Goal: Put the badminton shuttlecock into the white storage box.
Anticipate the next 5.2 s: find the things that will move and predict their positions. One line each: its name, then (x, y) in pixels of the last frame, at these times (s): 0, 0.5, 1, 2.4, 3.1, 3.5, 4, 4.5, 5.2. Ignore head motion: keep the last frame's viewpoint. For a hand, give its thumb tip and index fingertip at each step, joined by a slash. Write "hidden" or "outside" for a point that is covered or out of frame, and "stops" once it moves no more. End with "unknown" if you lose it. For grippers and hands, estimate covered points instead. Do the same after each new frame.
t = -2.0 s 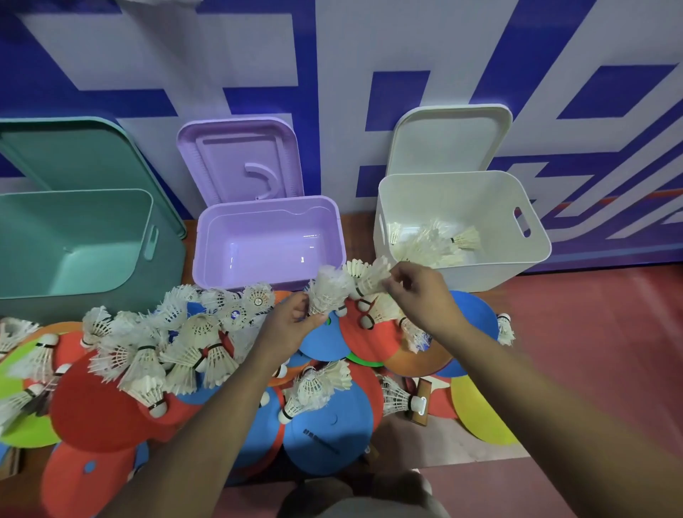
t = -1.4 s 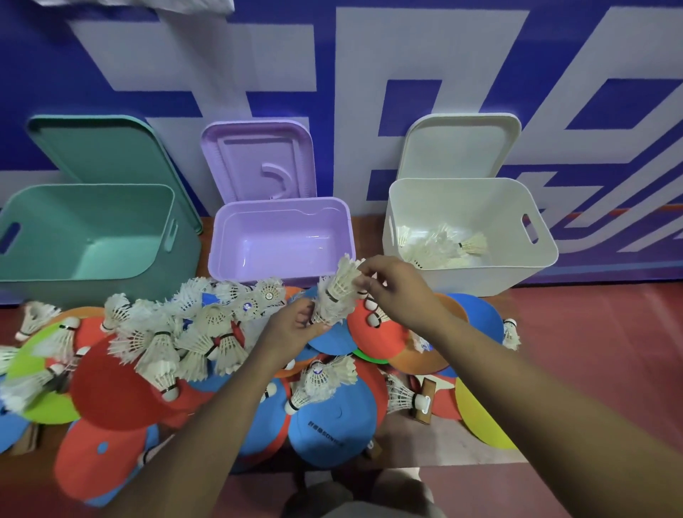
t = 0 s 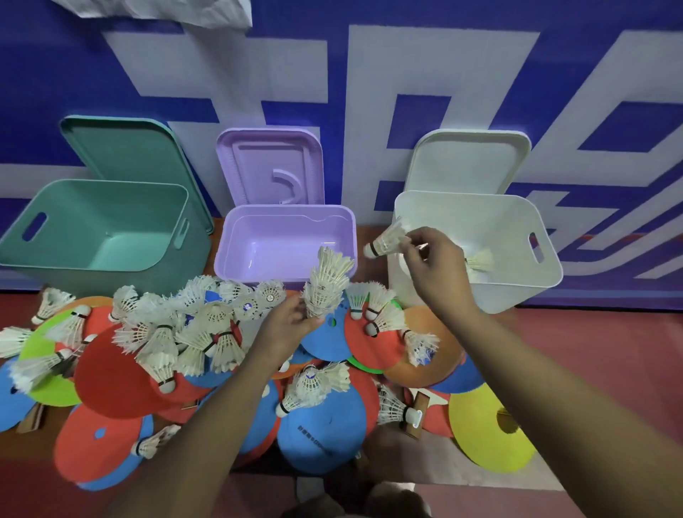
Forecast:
stack of white shuttlecocks: (327, 283) (410, 249) (463, 270) (444, 266) stops
white feather shuttlecock: (386, 241) (444, 237) hidden hidden hidden hidden hidden hidden hidden
stack of white shuttlecocks: hidden hidden hidden (313, 383) (299, 369) (301, 366) (293, 377) (277, 364) (254, 374)
white feather shuttlecock: (334, 377) (334, 377) (334, 377) (336, 375) (350, 363) (335, 341) (317, 344) (287, 355) hidden
left hand: (323, 318)/(323, 299) (396, 274)/(394, 251) (446, 280)/(441, 267) (308, 398)/(305, 385) (284, 362)/(271, 367) (293, 351)/(284, 356) (304, 367)/(304, 344) (288, 386)/(288, 337) (257, 399)/(254, 353)
right hand: (406, 241)/(403, 243) (460, 242)/(459, 235) (501, 267)/(504, 261) (349, 394)/(351, 392) (357, 378)/(352, 378) (342, 348)/(341, 344) (332, 342)/(326, 352) (291, 366)/(285, 372) (308, 412)/(314, 426)

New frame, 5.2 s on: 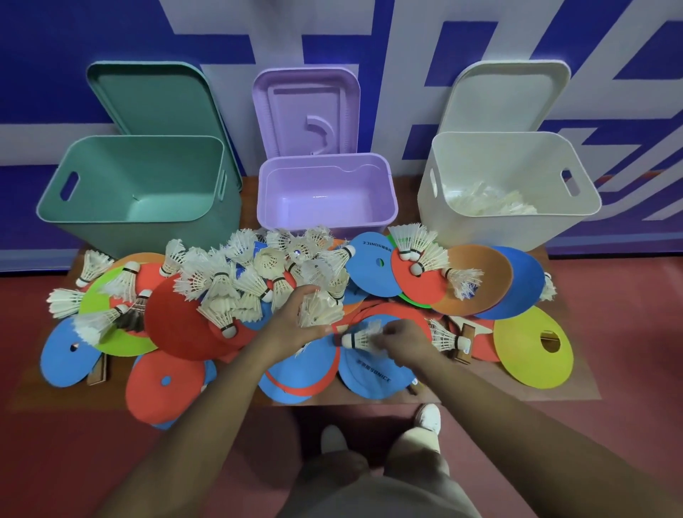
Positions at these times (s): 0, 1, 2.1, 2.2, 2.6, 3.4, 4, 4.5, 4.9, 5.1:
stack of white shuttlecocks: (319, 310) (419, 252) (515, 181) (521, 183) (497, 200) (489, 198) stops
white feather shuttlecock: (463, 282) (463, 279) (555, 160) hidden hidden hidden hidden hidden hidden hidden
white feather shuttlecock: (431, 260) (431, 260) (431, 260) (431, 260) (431, 260) (432, 265) (446, 257) (419, 237) hidden hidden
stack of white shuttlecocks: hidden hidden hidden hidden hidden hidden (411, 234) (419, 234) (400, 238) (395, 242)
white feather shuttlecock: (420, 242) (420, 242) (420, 242) (420, 242) (420, 242) (420, 242) (420, 242) (430, 251) (438, 258) (435, 263)
left hand: (332, 327)/(321, 288) (428, 281)/(419, 241) (512, 195)/(517, 156) (519, 192)/(525, 154) (490, 204)/(490, 176) (418, 270)/(419, 258) (412, 245)/(406, 233) (423, 250)/(422, 217) (395, 255)/(394, 227) (391, 259)/(389, 232)
right hand: (375, 340)/(383, 351) (469, 278)/(481, 265) (560, 167)/(549, 151) (564, 167)/(555, 156) (541, 186)/(522, 175) (449, 259)/(451, 258) (459, 256)/(467, 263) (438, 230)/(436, 232) (440, 256)/(456, 252) (450, 258)/(448, 259)

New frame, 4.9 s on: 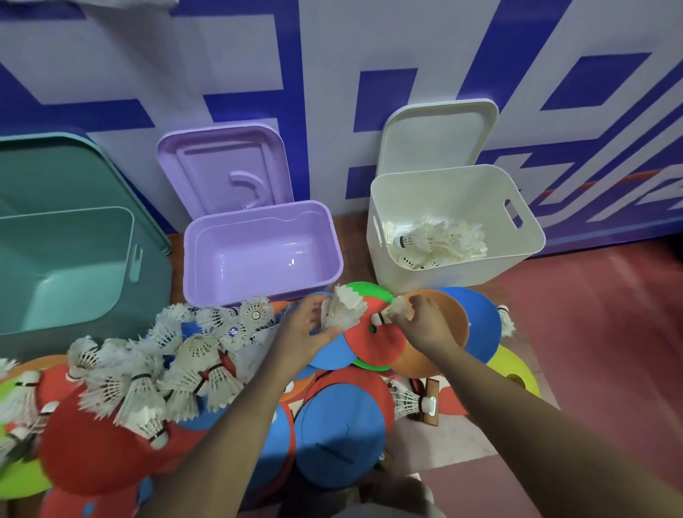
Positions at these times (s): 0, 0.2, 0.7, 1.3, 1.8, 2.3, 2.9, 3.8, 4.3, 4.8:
stack of white shuttlecocks: (344, 309) (339, 314) (333, 319) (195, 326) (202, 335) (254, 299) (398, 231) (469, 206) (470, 226) (470, 226)
white feather shuttlecock: (393, 311) (390, 316) (348, 303) hidden hidden hidden hidden hidden hidden hidden
white plastic shuttlecock: hidden hidden hidden (253, 362) (253, 362) (305, 246) (440, 209) (468, 210) (477, 210) (477, 210)
left hand: (340, 329)/(335, 299) (336, 334)/(330, 304) (331, 337)/(327, 308) (203, 356)/(182, 331) (207, 363)/(191, 341) (260, 324)/(245, 303) (394, 258)/(381, 232) (467, 224)/(449, 190) (464, 223)/(449, 190) (490, 315)/(488, 303)
right hand: (392, 315)/(410, 304) (403, 314)/(402, 314) (363, 309)/(359, 310) (278, 364)/(263, 336) (285, 344)/(248, 320) (321, 265)/(319, 252) (446, 228)/(456, 168) (480, 223)/(487, 199) (497, 214)/(504, 194) (543, 294)/(539, 286)

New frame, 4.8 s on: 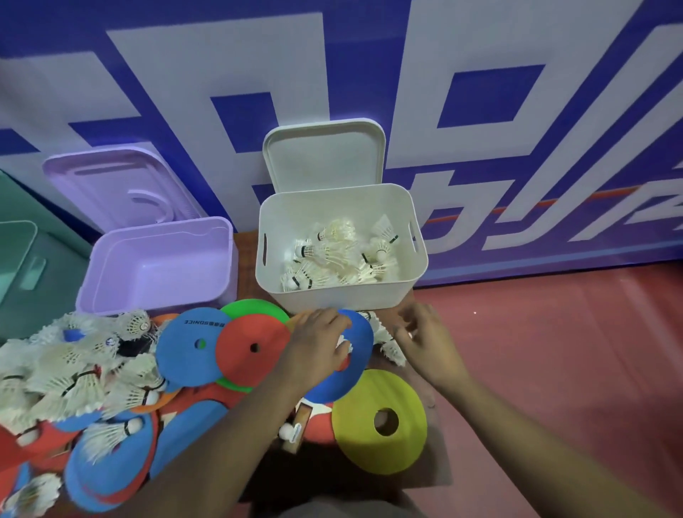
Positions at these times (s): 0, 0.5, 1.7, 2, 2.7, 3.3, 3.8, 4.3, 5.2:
stack of white shuttlecocks: (344, 344) (346, 350) (359, 309) (342, 311) (346, 318) (346, 307) (344, 292) (330, 293) (362, 265)
white feather shuttlecock: (396, 349) (392, 345) (368, 304) hidden hidden hidden hidden hidden hidden
white feather shuttlecock: (378, 329) (378, 329) (378, 329) (378, 329) (396, 321) (374, 290) (353, 276) hidden hidden
white feather shuttlecock: hidden hidden hidden hidden (373, 316) (373, 316) (373, 316) (362, 318) (444, 287)
left hand: (342, 344)/(345, 331) (333, 348)/(336, 344) (363, 330)/(356, 284) (340, 333)/(336, 301) (348, 336)/(343, 305) (345, 334)/(341, 298) (343, 320)/(335, 283) (335, 326)/(327, 292) (365, 304)/(358, 269)
right hand: (398, 326)/(398, 318) (384, 347)/(390, 335) (355, 314)/(360, 292) (392, 318)/(394, 320) (412, 327)/(415, 333) (394, 302)/(387, 301) (371, 280)/(365, 261) (363, 341)/(357, 310) (437, 282)/(439, 275)

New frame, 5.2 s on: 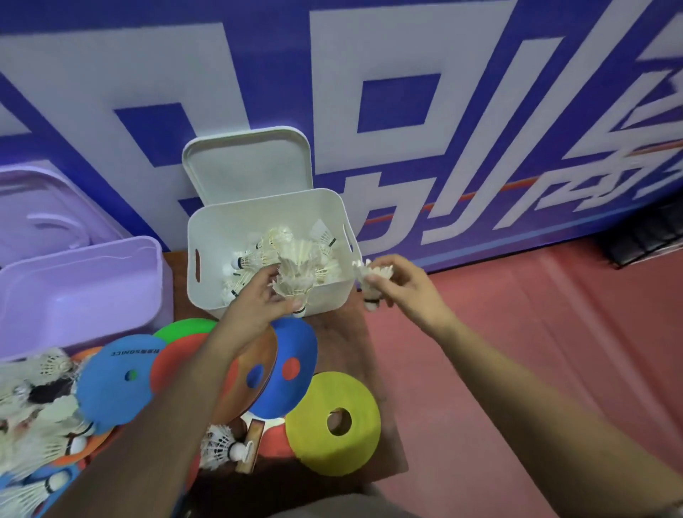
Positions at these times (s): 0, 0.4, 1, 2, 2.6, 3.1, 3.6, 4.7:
stack of white shuttlecocks: (296, 271) (269, 236) (275, 270) (260, 277) stops
white feather shuttlecock: (372, 283) (283, 207) hidden hidden hidden hidden hidden hidden
left hand: (302, 309)/(294, 276) (267, 271)/(258, 231) (260, 291)/(255, 267) outside outside outside outside outside
right hand: (367, 279)/(369, 273) (289, 210)/(291, 227) (301, 273)/(304, 268) (21, 417)/(41, 391) (37, 415)/(39, 417) outside outside (12, 461)/outside

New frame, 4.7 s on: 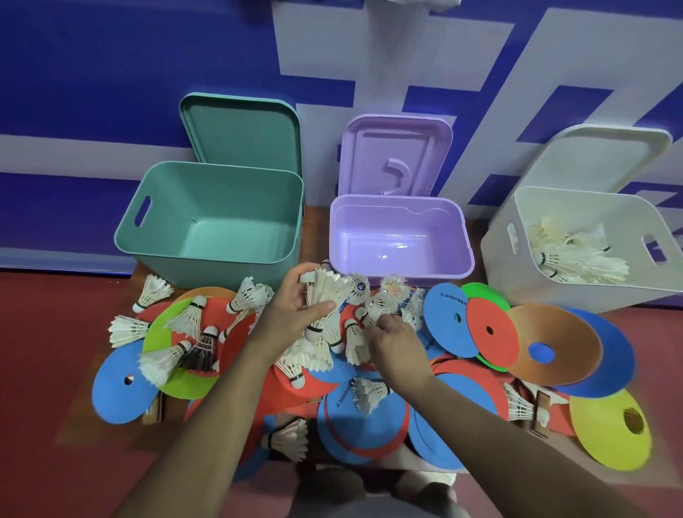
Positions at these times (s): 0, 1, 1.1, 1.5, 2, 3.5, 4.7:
stack of white shuttlecocks: (327, 289) (354, 287) (358, 287) (364, 291) (373, 287) (370, 277) (456, 259)
white feather shuttlecock: hidden (401, 336) (400, 337) (424, 279) (386, 268) hidden hidden
white feather shuttlecock: hidden hidden hidden (412, 365) (412, 365) (412, 365) (607, 260)
white plastic shuttlecock: hidden hidden hidden (393, 323) (393, 323) (396, 254) hidden
left hand: (337, 307)/(322, 267) (356, 314)/(344, 278) (359, 315)/(347, 279) (359, 320)/(354, 283) (368, 322)/(362, 277) (355, 319)/(347, 280) (423, 294)/(416, 260)
right hand: (385, 359)/(377, 348) (400, 369)/(385, 350) (400, 368)/(387, 354) (447, 276)/(449, 281) (401, 284)/(398, 280) (422, 240)/(413, 248) (535, 240)/(506, 235)

